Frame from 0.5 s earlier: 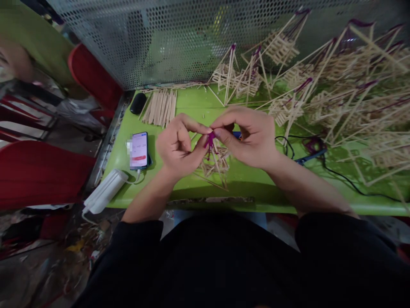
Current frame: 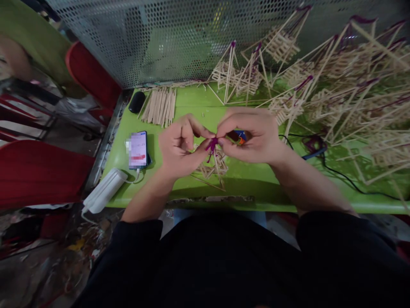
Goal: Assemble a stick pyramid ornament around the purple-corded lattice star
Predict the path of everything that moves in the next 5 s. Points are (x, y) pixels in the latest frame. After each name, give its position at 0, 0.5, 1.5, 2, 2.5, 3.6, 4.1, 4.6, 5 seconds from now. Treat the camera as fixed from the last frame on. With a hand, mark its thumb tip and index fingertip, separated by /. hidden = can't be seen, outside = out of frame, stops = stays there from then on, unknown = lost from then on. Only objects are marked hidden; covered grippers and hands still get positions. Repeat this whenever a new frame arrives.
stick pyramid ornament with lattice star and purple cord: (215, 163) (221, 163) (218, 164) (222, 162) (219, 155) (217, 157) (217, 161) (214, 160) (212, 159)
left hand: (218, 142)/(190, 147) (217, 140)/(192, 151) (216, 142)/(202, 149) (215, 145)/(208, 150) (209, 133)/(218, 133) (208, 135)/(210, 137) (210, 140)/(205, 142) (207, 133)/(203, 136) (203, 139)/(203, 144)
right hand: (219, 140)/(221, 147) (216, 135)/(222, 136) (215, 138)/(220, 102) (224, 134)/(221, 139) (220, 126)/(225, 138) (215, 123)/(223, 136) (214, 119)/(223, 133) stops

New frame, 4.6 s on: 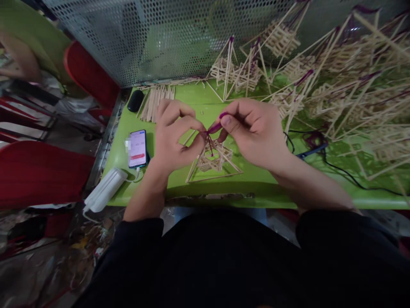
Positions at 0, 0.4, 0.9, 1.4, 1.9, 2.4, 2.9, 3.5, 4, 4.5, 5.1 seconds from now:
left hand: (205, 129)/(200, 132) (201, 136)/(201, 141) (205, 136)/(197, 137) (204, 134)/(200, 135) (210, 137)/(206, 133) (206, 134)/(204, 137) (207, 136)/(202, 136) (215, 134)/(207, 131) (213, 135)/(204, 133) stops
right hand: (211, 116)/(222, 129) (212, 114)/(219, 128) (209, 118)/(217, 130) (208, 117)/(218, 130) (208, 118)/(218, 130) (209, 112)/(221, 125) (205, 111)/(220, 126) (203, 114)/(222, 126) (204, 114)/(223, 128) (203, 117)/(222, 129) (203, 123)/(221, 129)

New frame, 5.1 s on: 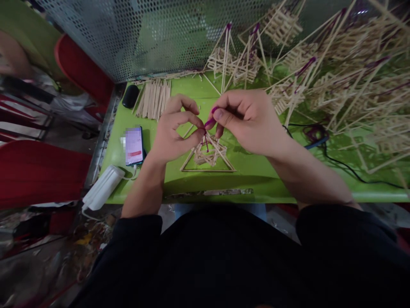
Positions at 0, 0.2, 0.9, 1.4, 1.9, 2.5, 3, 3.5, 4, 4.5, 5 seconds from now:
left hand: (205, 129)/(201, 129) (205, 129)/(200, 130) (191, 125)/(193, 127) (202, 134)/(202, 129) (208, 142)/(206, 134) (208, 139)/(207, 136) (206, 132)/(204, 128) (209, 133)/(206, 131) (208, 136)/(206, 132) (208, 131)/(205, 131) (208, 137)/(206, 127)
right hand: (196, 117)/(216, 123) (196, 116)/(216, 124) (231, 105)/(233, 112) (213, 142)/(208, 133) (214, 141)/(205, 137) (215, 141)/(204, 138) (217, 142)/(205, 135) (215, 143)/(205, 134) (216, 144)/(205, 132) (216, 144)/(207, 128) (216, 145)/(208, 132)

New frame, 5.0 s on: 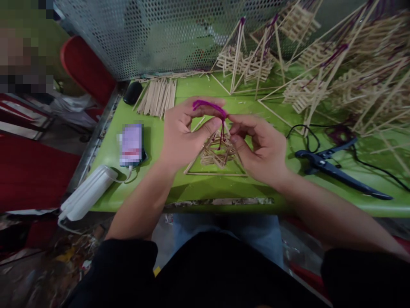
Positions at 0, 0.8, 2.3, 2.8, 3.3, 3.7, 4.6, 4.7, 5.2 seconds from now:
stick pyramid ornament with lattice star and purple cord: (218, 149) (219, 149) (223, 137) stops
right hand: (233, 139)/(226, 119) (232, 142)/(226, 123) (239, 134)/(240, 113) (239, 135)/(240, 114) (242, 135)/(242, 114) (243, 146)/(243, 140) (252, 138)/(250, 142) (252, 138)/(250, 142) (251, 140)/(252, 140)

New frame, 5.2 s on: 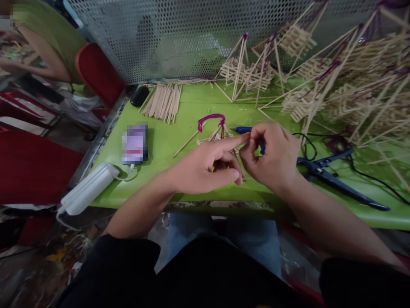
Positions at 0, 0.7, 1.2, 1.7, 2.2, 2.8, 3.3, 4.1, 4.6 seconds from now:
stick pyramid ornament with lattice star and purple cord: (222, 139) (222, 139) (222, 139) (222, 139) (222, 139) (222, 139) (218, 152) stops
left hand: (237, 176)/(263, 137) (242, 174)/(268, 139) (240, 183)/(271, 141) (247, 186)/(272, 138) (248, 172)/(262, 139) (185, 99)/(192, 108) (218, 125)/(220, 121) (226, 125)/(223, 119) (216, 118)/(212, 118)
right hand: (249, 144)/(250, 143) (249, 144)/(267, 149) (249, 142)/(262, 146) (255, 146)/(263, 149) (255, 149)/(277, 163) (242, 156)/(240, 161) (235, 157)/(235, 148) (230, 153)/(224, 134) (232, 148)/(228, 132)

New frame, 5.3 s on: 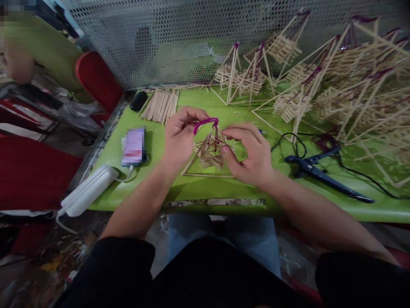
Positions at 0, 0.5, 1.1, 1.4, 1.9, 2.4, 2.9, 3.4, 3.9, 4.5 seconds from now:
stick pyramid ornament with lattice star and purple cord: (213, 151) (213, 151) (212, 153) (213, 154) (213, 154) (215, 152) (214, 153) (193, 138) (184, 136) (182, 140)
left hand: (206, 118)/(204, 124) (216, 126)/(214, 119) (222, 127)/(219, 126) (217, 125)/(217, 125) (217, 128)/(218, 127) (215, 130)/(211, 118) (217, 128)/(214, 124) (179, 102)/(180, 97) (167, 95)/(167, 94) (163, 95)/(159, 103)
right hand: (225, 150)/(220, 136) (227, 145)/(223, 135) (225, 146)/(221, 137) (225, 146)/(220, 138) (227, 143)/(221, 140) (229, 133)/(233, 136) (229, 134)/(240, 143) (222, 145)/(236, 160) (216, 145)/(224, 159) (218, 148)/(225, 159)

